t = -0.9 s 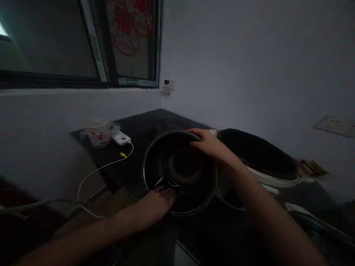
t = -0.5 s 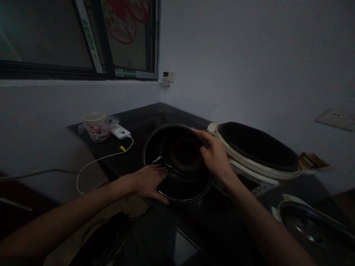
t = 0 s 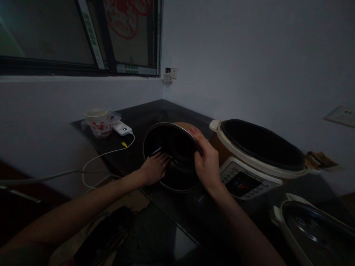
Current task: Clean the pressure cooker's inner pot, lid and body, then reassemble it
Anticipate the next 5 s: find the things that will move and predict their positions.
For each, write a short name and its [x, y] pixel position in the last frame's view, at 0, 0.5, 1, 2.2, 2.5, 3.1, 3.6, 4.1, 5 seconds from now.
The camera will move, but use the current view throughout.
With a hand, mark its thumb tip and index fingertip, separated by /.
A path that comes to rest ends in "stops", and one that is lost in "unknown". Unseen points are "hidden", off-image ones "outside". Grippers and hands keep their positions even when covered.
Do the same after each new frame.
black inner pot with copper exterior: [174, 157] [175, 155] [178, 158] [181, 155] [180, 157] [179, 152] [177, 153] [179, 156] [178, 156]
dark cleaning cloth with light edging: [160, 154] [190, 179] [165, 159] [197, 176] [167, 163] [161, 142] [184, 169] [180, 171] [162, 141]
left hand: [167, 171]/[170, 160] [192, 183]/[204, 174] [172, 171]/[176, 162] [200, 183]/[206, 171] [175, 178]/[178, 167] [165, 157]/[167, 147] [192, 177]/[195, 166] [189, 181]/[193, 169] [164, 148]/[171, 142]
right hand: [199, 154]/[187, 131] [201, 162]/[190, 137] [204, 162]/[194, 140] [209, 161]/[205, 139] [208, 162]/[202, 140] [204, 163]/[205, 141] [202, 167]/[205, 147] [207, 166]/[206, 145] [202, 147]/[196, 131]

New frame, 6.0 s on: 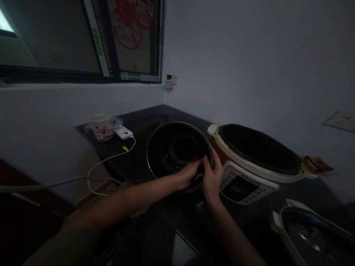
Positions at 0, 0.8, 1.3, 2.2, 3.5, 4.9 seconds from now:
dark cleaning cloth with light edging: [198, 171] [177, 177] [159, 153] [202, 170] [199, 166] hidden
left hand: [204, 160]/[211, 161] [182, 194]/[188, 180] [166, 166]/[165, 161] [206, 170]/[211, 157] [201, 157]/[208, 154] unknown
right hand: [205, 156]/[208, 146] [206, 156]/[209, 146] [206, 158]/[209, 148] [212, 159]/[211, 149] [210, 159]/[208, 149] [205, 155]/[204, 146]

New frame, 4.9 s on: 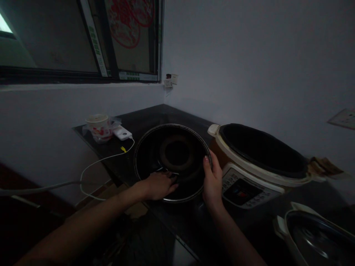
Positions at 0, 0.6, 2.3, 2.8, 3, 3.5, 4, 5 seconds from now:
dark cleaning cloth with light edging: hidden [203, 162] [168, 187] [187, 151] [189, 164] [194, 155] [180, 143] [197, 156]
right hand: [206, 157]/[204, 147] [216, 160]/[207, 149] [206, 165]/[207, 145] [206, 163]/[205, 145] [207, 163]/[206, 145] stops

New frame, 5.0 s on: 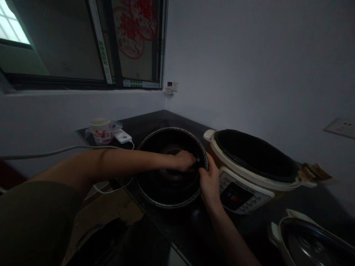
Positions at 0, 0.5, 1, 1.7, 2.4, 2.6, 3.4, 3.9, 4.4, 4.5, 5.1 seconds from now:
dark cleaning cloth with light edging: [193, 160] [176, 178] [167, 153] [185, 148] hidden hidden [178, 145] [191, 159] [187, 154] [179, 149] [189, 167]
left hand: [193, 170]/[191, 165] [169, 188]/[169, 189] [161, 159]/[161, 164] [182, 156]/[191, 157] unknown

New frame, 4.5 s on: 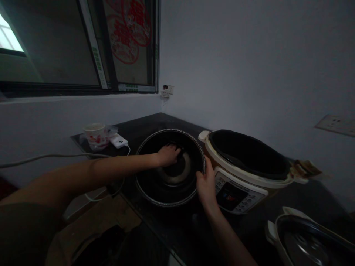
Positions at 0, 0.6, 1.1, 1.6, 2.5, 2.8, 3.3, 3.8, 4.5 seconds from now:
dark cleaning cloth with light edging: [175, 151] [185, 169] [172, 151] [176, 174] [171, 150] [169, 170] [189, 163] [184, 176] [165, 152]
left hand: [177, 159]/[180, 151] [185, 180]/[189, 178] [173, 159]/[175, 151] [173, 183]/[179, 180] [169, 160]/[171, 154] [165, 181]/[170, 177] [186, 173]/[192, 169] [179, 187]/[185, 185] [163, 158]/[162, 161]

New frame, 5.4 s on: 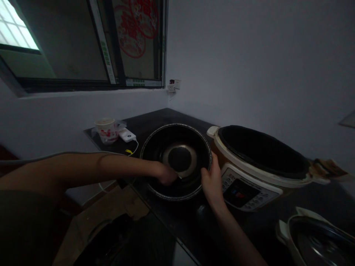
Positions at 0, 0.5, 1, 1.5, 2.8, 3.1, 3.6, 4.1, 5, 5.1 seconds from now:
dark cleaning cloth with light edging: [174, 177] [194, 153] [179, 144] [166, 161] [177, 153] [187, 151] [174, 172] [190, 149] [173, 171] [174, 172]
left hand: [170, 182]/[171, 182] [197, 159]/[199, 156] [178, 149]/[182, 145] [162, 166]/[164, 167] [174, 161]/[177, 159] [184, 158]/[188, 153] [171, 178]/[171, 180] [190, 152]/[192, 149] [171, 180]/[176, 175] [171, 182]/[176, 175]

